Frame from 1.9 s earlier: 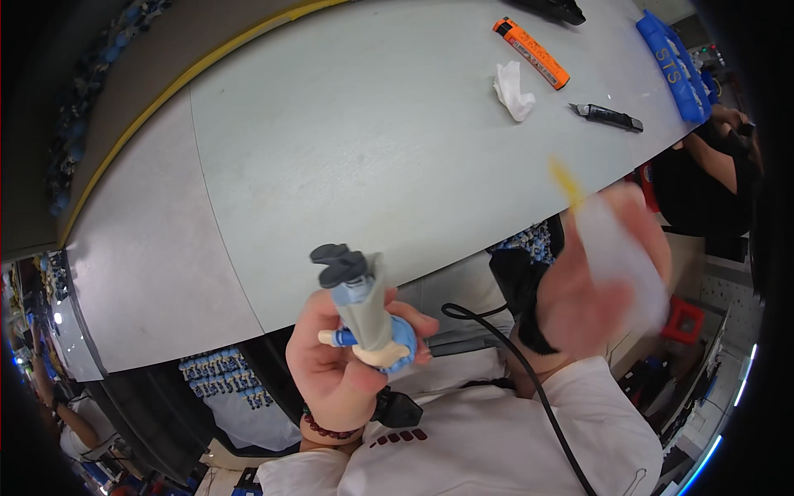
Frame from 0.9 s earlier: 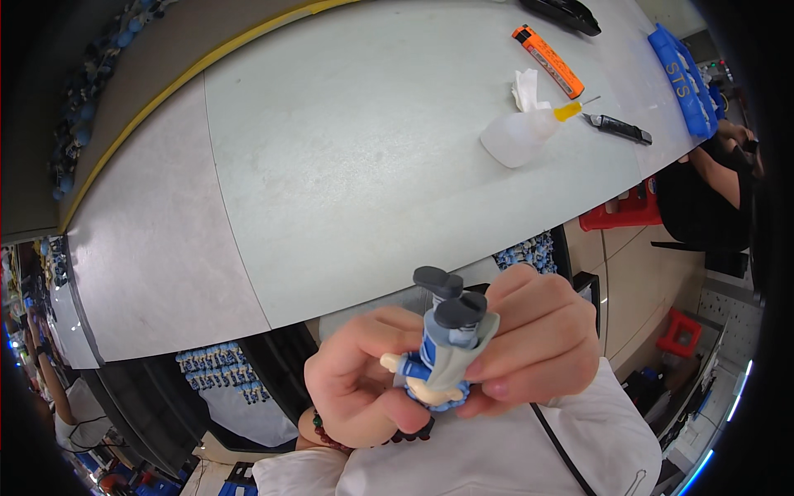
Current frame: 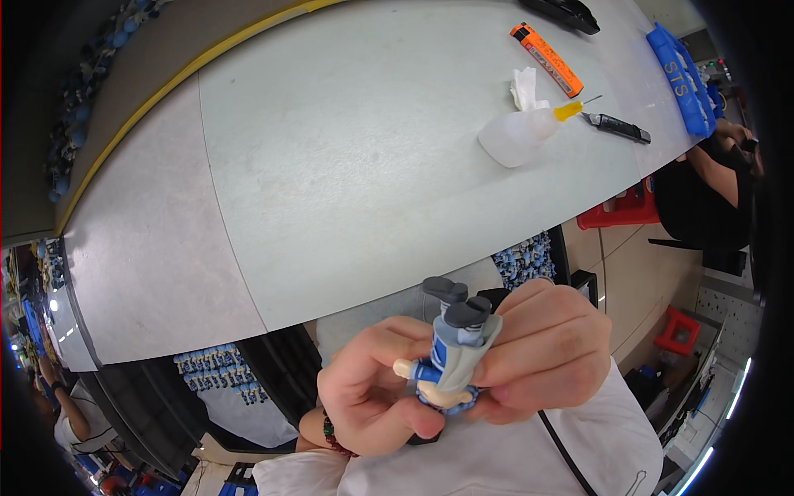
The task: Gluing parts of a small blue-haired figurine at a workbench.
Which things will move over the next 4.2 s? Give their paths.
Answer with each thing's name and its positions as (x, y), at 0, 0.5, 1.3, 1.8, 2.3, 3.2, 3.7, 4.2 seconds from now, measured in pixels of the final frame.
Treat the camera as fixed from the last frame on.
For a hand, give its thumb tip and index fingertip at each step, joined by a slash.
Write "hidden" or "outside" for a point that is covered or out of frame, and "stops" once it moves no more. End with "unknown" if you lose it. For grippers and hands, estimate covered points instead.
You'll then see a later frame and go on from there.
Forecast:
blue-haired figurine with grey cape: (455, 352) (451, 344) (459, 347) (471, 362) (444, 356) (323, 273) (303, 251) (310, 307)
left hand: (429, 441)/(426, 350) (425, 429)/(421, 348) (435, 431)/(427, 348) (454, 447)/(437, 359) (433, 418)/(414, 355) (297, 329)/(336, 295) (282, 305)/(306, 256) (249, 326)/(277, 283)
right hand: (473, 389)/(506, 387) (464, 384)/(496, 382) (470, 379)/(503, 388) (472, 398)/(515, 400) (479, 380)/(507, 381) (561, 441)/(545, 427) unknown

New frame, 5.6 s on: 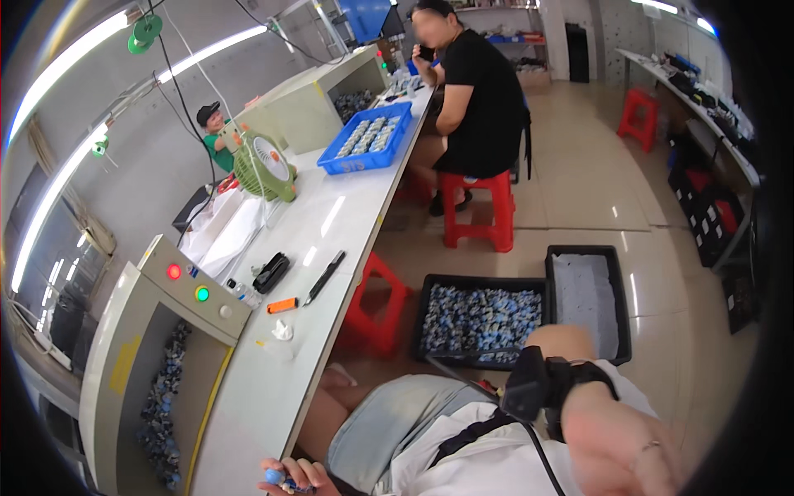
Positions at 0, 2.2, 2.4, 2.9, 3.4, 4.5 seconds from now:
blue-haired figurine with grey cape: (284, 481) (278, 436) (279, 442) hidden hidden (317, 482)
left hand: (257, 486)/(276, 467) (252, 430)/(271, 427) (258, 439)/(273, 431) (318, 484)/(303, 473) (326, 461)/(331, 455) (318, 484)/(320, 474)

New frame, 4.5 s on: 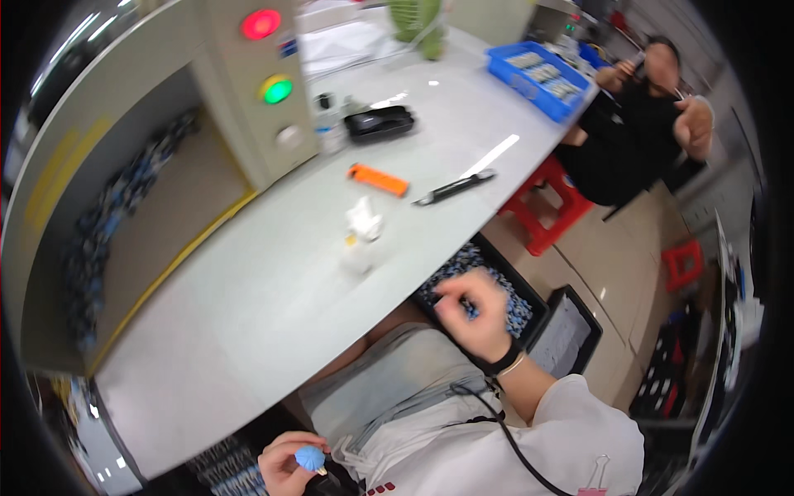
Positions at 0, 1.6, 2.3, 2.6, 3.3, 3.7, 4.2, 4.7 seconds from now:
glue bottle with yellow nozzle: (357, 258) (344, 278) (411, 144) (407, 135) stops
orange lighter: (378, 180) (378, 180) (378, 180) (372, 185) (436, 115) stops
left hand: (315, 466)/(316, 449) outside (204, 489)/(198, 483) (223, 462)/(221, 450) (232, 448)/(242, 445) (226, 450)/(231, 441) (229, 449)/(230, 442) (228, 452)/(235, 447)
right hand: (440, 302)/(445, 291) (346, 286)/(347, 268) (424, 168)/(434, 147) (383, 198)/(386, 171) (440, 101)/(452, 127) (437, 114)/(443, 123) (435, 110)/(441, 121) (436, 107)/(447, 120)

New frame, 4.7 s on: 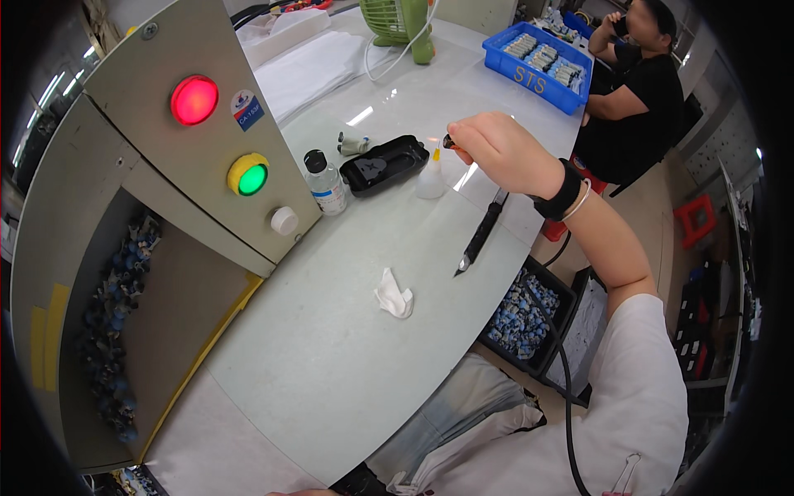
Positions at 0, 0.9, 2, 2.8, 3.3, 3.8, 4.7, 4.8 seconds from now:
glue bottle with yellow nozzle: (432, 180) (432, 180) (513, 243) (452, 305) (462, 308) (439, 305) (432, 302) (443, 296)
orange lighter: (454, 144) hidden (463, 157) stops
left hand: outside outside outside outside (163, 387)/(155, 376) (145, 280)/(122, 262) (203, 459)/(230, 462) (229, 479)/(259, 477)
right hand: (460, 137)/(471, 148) (465, 130)/(481, 144) (499, 260)/(483, 228) (433, 307)/(433, 289) (446, 312)/(451, 288) (431, 312)/(435, 287) (436, 314)/(439, 291) (442, 307)/(446, 284)

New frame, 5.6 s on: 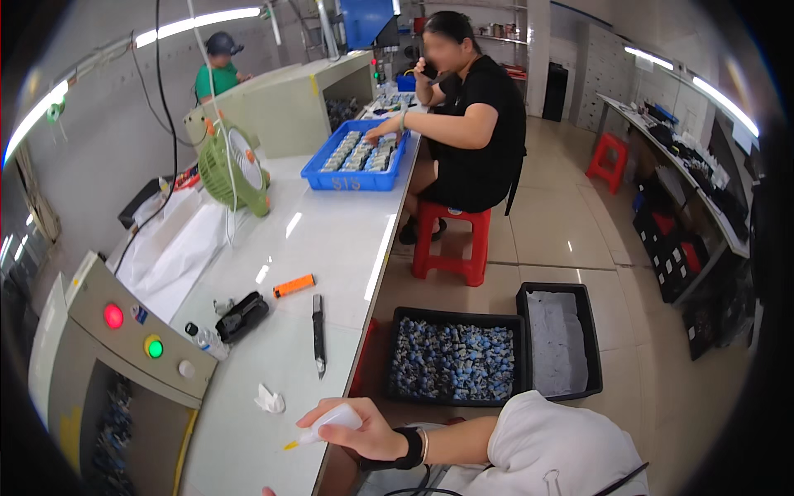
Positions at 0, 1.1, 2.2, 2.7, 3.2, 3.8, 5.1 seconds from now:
blue-haired figurine with grey cape: hidden (318, 495) (302, 491) (303, 494) outside outside outside
glue bottle with yellow nozzle: (333, 424) (315, 454) (287, 477) (272, 483) (319, 431) (273, 377) (239, 404)
crumpled white tissue: (269, 399) (269, 399) (269, 399) (269, 399) (269, 399) (269, 399) outside
left hand: outside/(270, 492) outside/(288, 479) outside/(305, 481) outside/(304, 484) outside/(274, 490) outside/(270, 490) outside
right hand: (318, 429)/(302, 424) (373, 415)/(328, 441) (366, 488)/(321, 469) outside/(315, 477) (368, 399)/(331, 411) (289, 367)/(278, 340) outside

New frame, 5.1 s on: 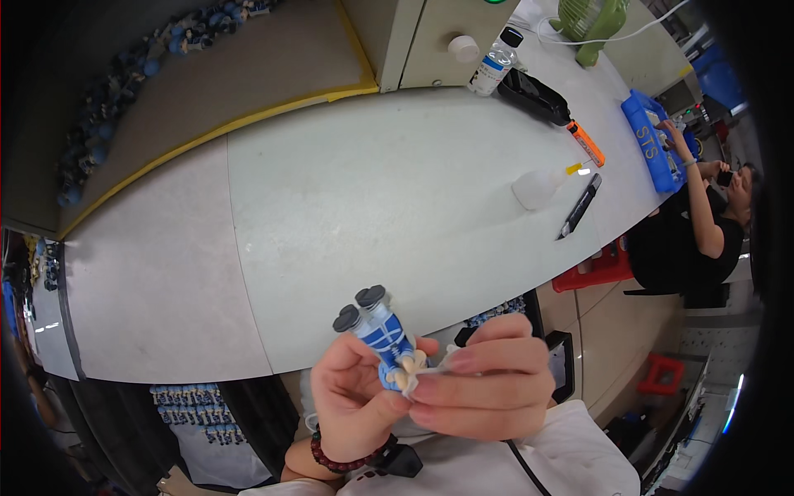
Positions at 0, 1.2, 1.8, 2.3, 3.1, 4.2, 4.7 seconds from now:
blue-haired figurine with grey cape: (386, 340) (403, 373) (400, 379) (399, 385) (360, 364) (390, 444) (383, 443)
glue bottle with yellow nozzle: (538, 187) (582, 221) (588, 364) (556, 375) (607, 346) (559, 412) (553, 426)
crumpled white tissue: (434, 368) (470, 225) stops
left hand: (406, 400)/(390, 348) (431, 421)/(391, 331) (428, 421)/(378, 330) (432, 438)/(380, 342) (377, 416)/(364, 338) (420, 433)/(380, 412) (428, 419)/(374, 412)
right hand: (430, 391)/(428, 406) (578, 217)/(573, 199) (632, 376)/(563, 349) (585, 394)/(497, 360) (648, 344)/(591, 341) (522, 474)/(515, 413) (526, 492)/(517, 425)

